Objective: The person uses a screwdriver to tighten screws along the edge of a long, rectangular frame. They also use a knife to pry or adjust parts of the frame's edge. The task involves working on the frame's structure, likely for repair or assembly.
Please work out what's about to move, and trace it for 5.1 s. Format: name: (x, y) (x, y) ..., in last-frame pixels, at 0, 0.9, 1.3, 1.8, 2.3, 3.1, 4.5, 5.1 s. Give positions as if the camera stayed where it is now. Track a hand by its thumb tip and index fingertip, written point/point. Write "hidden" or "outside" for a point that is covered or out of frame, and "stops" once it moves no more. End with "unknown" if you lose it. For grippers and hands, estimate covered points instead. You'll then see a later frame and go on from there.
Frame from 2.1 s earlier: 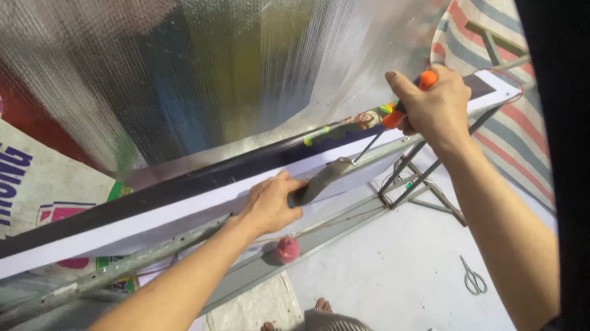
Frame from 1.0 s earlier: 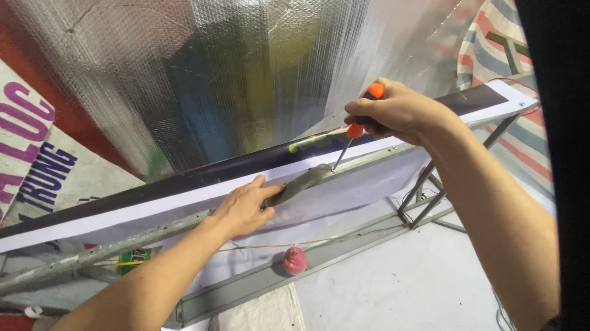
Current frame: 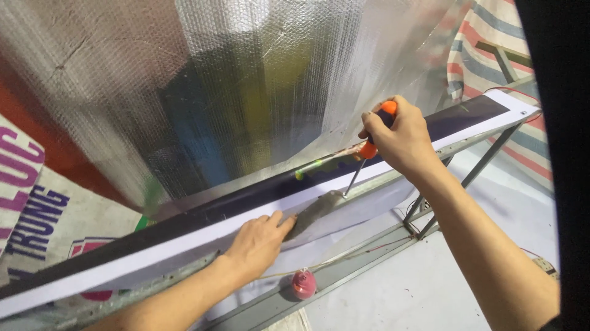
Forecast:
orange and dark blue screwdriver: (368, 150) (373, 154) (369, 155) (363, 162) (359, 163) (376, 151) (372, 154) (377, 151)
broad-bladed knife: (301, 221) (301, 235) (297, 232) (298, 234) (297, 233) (298, 233) (299, 234) (296, 228)
left hand: (272, 236)/(291, 214) (283, 257)/(295, 227) (277, 256)/(289, 227) (279, 256)/(291, 226) (280, 255)/(290, 225) (279, 257)/(291, 226) (281, 259)/(292, 230) (275, 248)/(288, 220)
right hand: (368, 118)/(373, 117) (365, 104)/(377, 119) (364, 115)/(378, 117) (346, 131)/(356, 133) (346, 126)/(344, 112) (376, 102)/(384, 96) (391, 83)/(383, 109) (382, 117)/(388, 101)

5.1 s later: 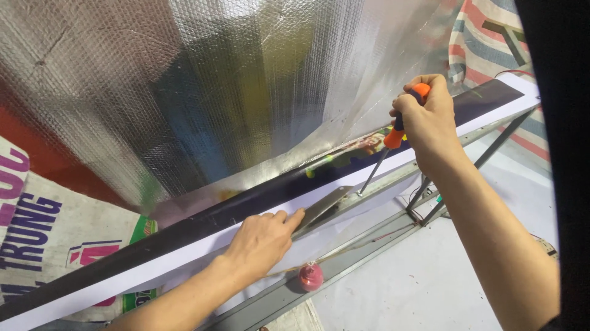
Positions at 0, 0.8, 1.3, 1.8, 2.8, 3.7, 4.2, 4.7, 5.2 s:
orange and dark blue screwdriver: (394, 139) (393, 143) (396, 143) (382, 147) (385, 147) (383, 146) (380, 151) (372, 147) (374, 144)
left hand: (284, 235)/(298, 208) (306, 238)/(307, 209) (306, 235)/(306, 206) stops
right hand: (401, 103)/(408, 86) (392, 106)/(394, 99) (400, 103)/(403, 102) (372, 114)/(358, 105) (371, 118)/(374, 122) (378, 115)/(373, 88) (378, 103)/(397, 90) (353, 104)/(382, 116) (387, 88)/(372, 87)

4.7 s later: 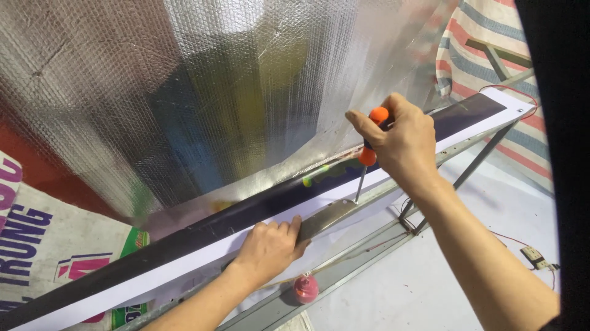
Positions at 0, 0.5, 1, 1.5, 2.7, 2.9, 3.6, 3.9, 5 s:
orange and dark blue screwdriver: (368, 156) (370, 153) (378, 154) (371, 153) (378, 150) (383, 154) (390, 163) (392, 161) (384, 157)
right hand: (349, 115)/(377, 127) (382, 100)/(367, 99) (370, 109)/(386, 115) (369, 104)/(357, 111) (373, 115)/(371, 114) (374, 122)/(390, 122) (399, 135)/(381, 124) (390, 133)/(407, 126) (380, 138)/(375, 127)

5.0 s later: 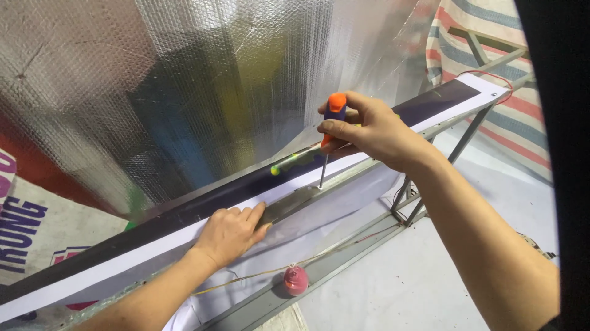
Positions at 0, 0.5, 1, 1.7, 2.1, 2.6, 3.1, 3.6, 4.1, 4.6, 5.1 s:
orange and dark blue screwdriver: (329, 141) (331, 144) (336, 144) (327, 146) (327, 141) (330, 144) (331, 142) (330, 139) (317, 143) (319, 142) (327, 137)
right hand: (321, 123)/(320, 113) (324, 101)/(330, 97) (322, 106)/(329, 100) (319, 130)/(321, 124) (311, 112)/(320, 112) (323, 118)/(325, 117) (325, 119)/(326, 100) (311, 100)/(343, 96) (295, 120)/(317, 113) (309, 119)/(314, 104) (319, 109)/(317, 100)

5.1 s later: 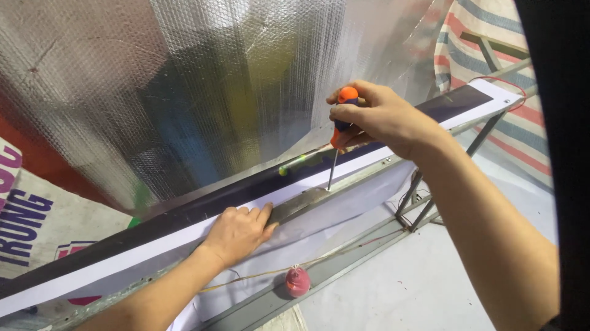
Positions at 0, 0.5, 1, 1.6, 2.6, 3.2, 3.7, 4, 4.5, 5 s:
left hand: (274, 226)/(269, 203) (273, 229)/(268, 208) (272, 225)/(268, 205) (270, 226)/(263, 206) (276, 213)/(262, 216) (279, 217)/(263, 220) (279, 215)/(262, 213) (276, 216)/(257, 212) stops
right hand: (332, 110)/(329, 102) (332, 102)/(356, 99) (320, 112)/(325, 110) (333, 107)/(347, 106) (332, 110)/(341, 106) (318, 114)/(339, 102) (320, 125)/(330, 100) (328, 120)/(329, 116) (317, 118)/(329, 121) (328, 116)/(329, 104)

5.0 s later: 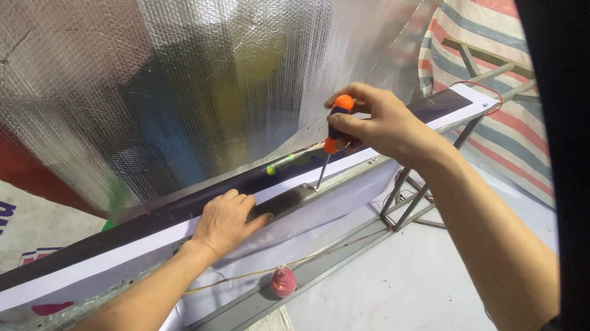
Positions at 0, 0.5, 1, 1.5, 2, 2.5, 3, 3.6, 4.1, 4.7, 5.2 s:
right hand: (328, 116)/(329, 105) (336, 102)/(357, 102) (322, 108)/(345, 100) (318, 124)/(327, 110) (339, 123)/(333, 106) (332, 125)/(334, 105) (329, 112)/(349, 115) (346, 112)/(363, 110) (329, 108)/(352, 107) (323, 133)/(329, 123) (331, 127)/(328, 107)

